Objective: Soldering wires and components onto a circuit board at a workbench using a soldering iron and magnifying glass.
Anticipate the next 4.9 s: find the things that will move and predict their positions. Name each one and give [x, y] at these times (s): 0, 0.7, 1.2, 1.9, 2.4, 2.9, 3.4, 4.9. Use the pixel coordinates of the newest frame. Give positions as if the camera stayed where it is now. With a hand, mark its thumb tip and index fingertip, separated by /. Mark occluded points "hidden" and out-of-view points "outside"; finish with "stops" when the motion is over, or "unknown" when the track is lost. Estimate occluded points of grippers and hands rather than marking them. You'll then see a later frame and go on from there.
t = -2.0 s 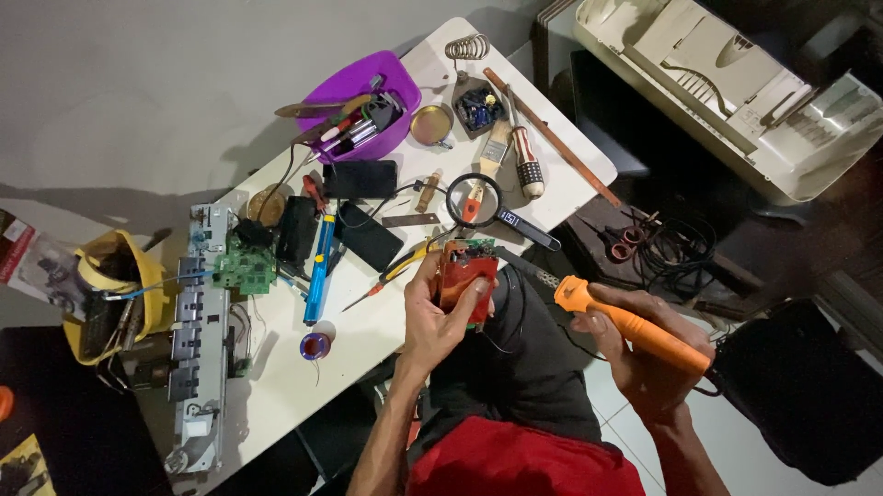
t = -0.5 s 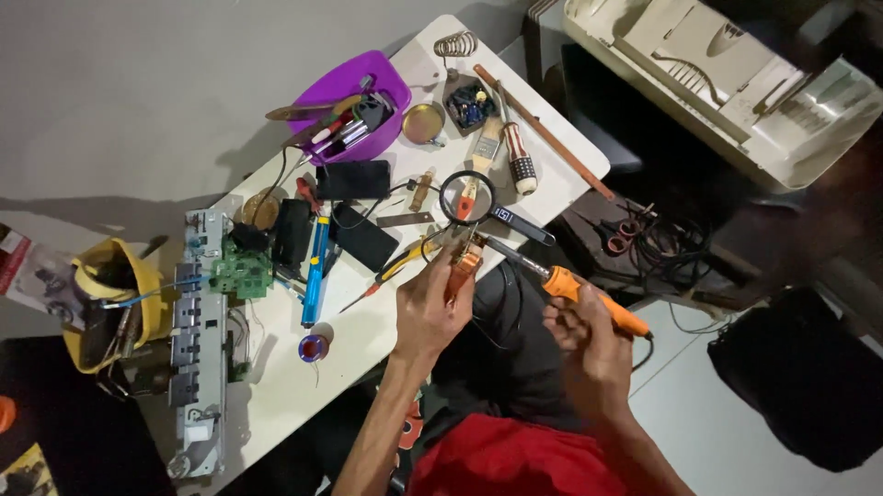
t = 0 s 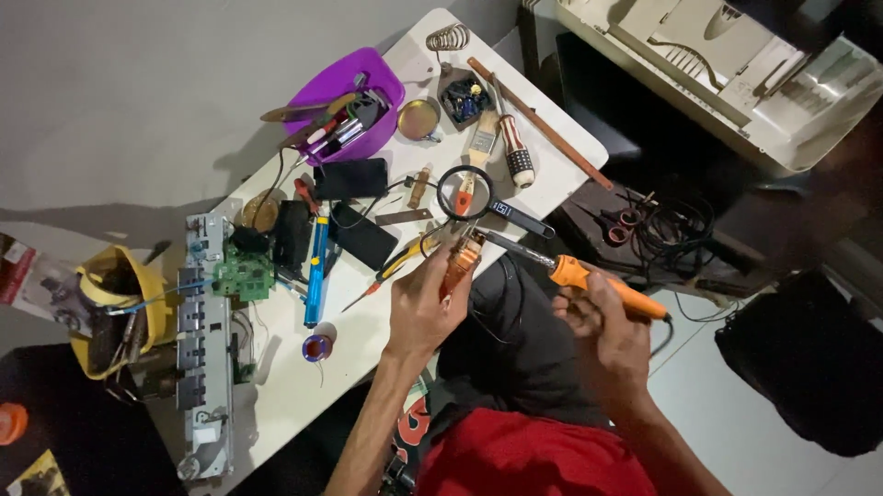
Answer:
circuit board with copper-red shield: [462, 263] [457, 263] [457, 270] [517, 183] [372, 87] [300, 89] [272, 89] [377, 93]
orange soldering iron: [577, 276] [574, 286] [695, 279] [757, 292] [712, 286] [727, 210] [514, 22] [442, 38]
left hand: [475, 263]/[461, 247] [463, 269]/[453, 242] [473, 268]/[470, 258] [541, 182]/[536, 166] [399, 79]/[392, 55] [319, 79]/[309, 60] [295, 83]/[275, 65] [385, 103]/[352, 41]
right hand: [596, 282]/[583, 280] [585, 293]/[573, 276] [701, 289]/[701, 271] [745, 290]/[744, 273] [743, 254]/[734, 258] [739, 228]/[738, 214] [549, 20]/[560, 30] [495, 220]/[501, 195]

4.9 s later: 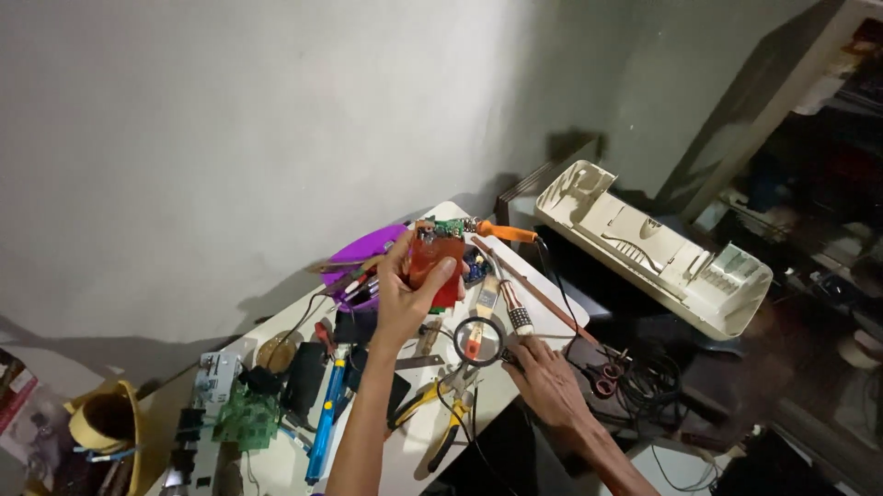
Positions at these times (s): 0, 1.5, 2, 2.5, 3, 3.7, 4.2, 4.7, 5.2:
black magnifying glass: [490, 347] [506, 315] stops
left hand: [447, 267]/[420, 224] [459, 258]/[448, 229] [457, 257]/[450, 231] [459, 256]/[452, 233] stops
right hand: [505, 366]/[508, 344] [553, 344]/[567, 311] stops

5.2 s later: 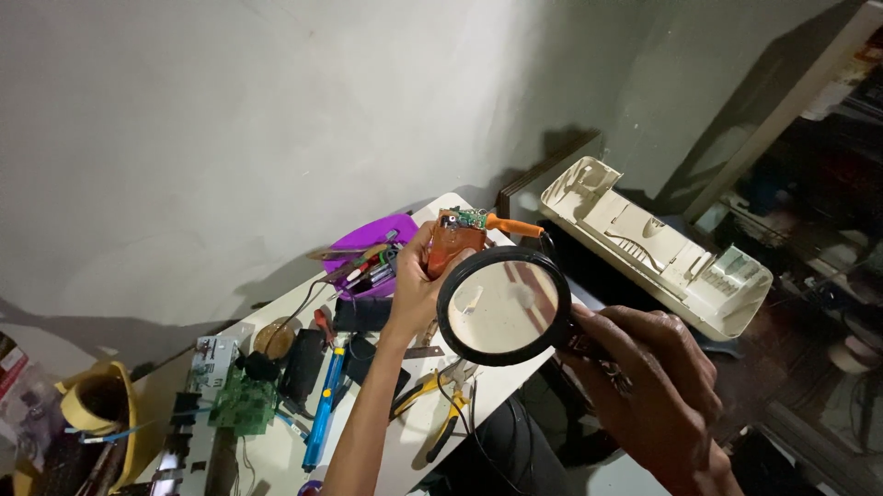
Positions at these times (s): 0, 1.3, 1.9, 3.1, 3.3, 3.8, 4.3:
circuit board with copper-red shield: [457, 241] [416, 241] [448, 250] [485, 279] [504, 285] [513, 294] [509, 285]
black magnifying glass: [520, 313] [477, 314] [486, 324] stops
thin black cable with metal tip: [472, 431] [472, 431] [471, 418] [494, 415] [527, 409] [560, 404] [542, 419]
left hand: [471, 251]/[465, 231] [434, 243]/[423, 223] [460, 257]/[450, 227] [499, 287]/[485, 240] [515, 296]/[514, 274] [527, 308]/[527, 285] [533, 306]/[532, 281]
right hand: [566, 342]/[584, 311] [492, 336]/[496, 317] [484, 393]/[493, 396] [533, 392]/[523, 359] [560, 354]/[562, 342] [581, 319]/[583, 309] [567, 300]/[566, 291]

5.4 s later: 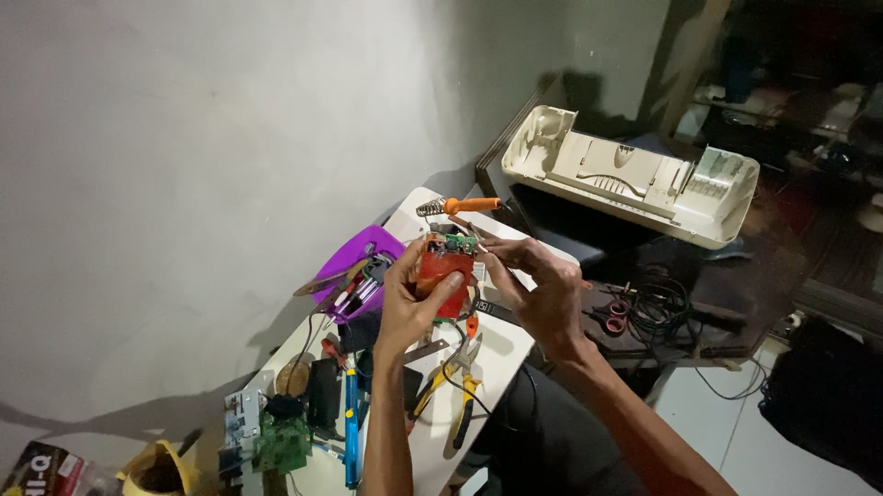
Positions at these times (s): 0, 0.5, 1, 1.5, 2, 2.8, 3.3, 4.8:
circuit board with copper-red shield: [446, 273] [447, 274] [448, 274] [448, 275] [450, 274] [461, 281] [488, 331] [482, 411]
thin black cable with metal tip: [487, 411] [487, 410] [486, 411] [486, 412] [486, 411] [489, 410] [495, 412] [461, 352]
left hand: [471, 278]/[459, 252] [471, 276]/[461, 251] [472, 277]/[461, 252] [475, 281]/[464, 255] [472, 278]/[462, 255] [475, 292]/[467, 265] [488, 329]/[502, 320] [491, 414]/[508, 409]
right hand: [487, 256]/[484, 248] [483, 258]/[481, 256] [486, 258]/[481, 256] [487, 259]/[482, 257] [491, 261]/[487, 257] [504, 272]/[502, 256] [521, 318]/[515, 303] [529, 409]/[522, 409]

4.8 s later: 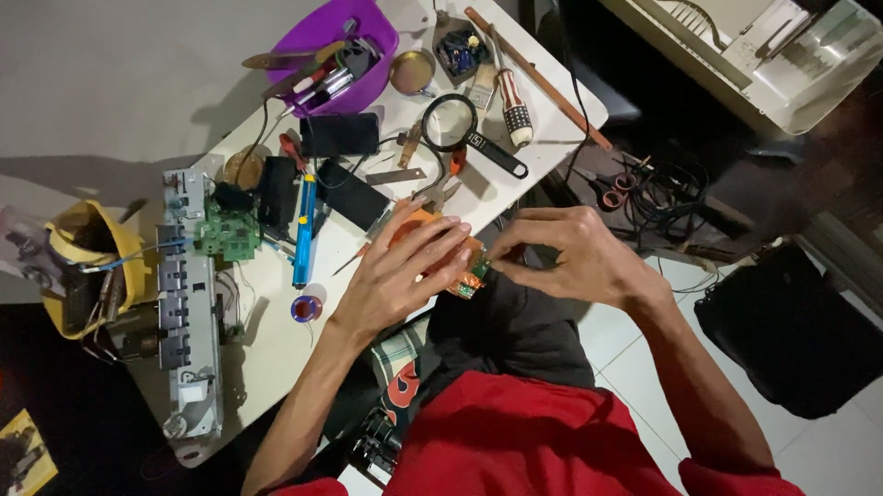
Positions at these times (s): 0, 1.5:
circuit board with copper-red shield: [444, 252] [413, 268]
thin black cable with metal tip: [436, 182] [431, 231]
left hand: [453, 258]/[473, 257] [432, 274]/[440, 269]
right hand: [497, 262]/[489, 261] [467, 285]/[453, 271]

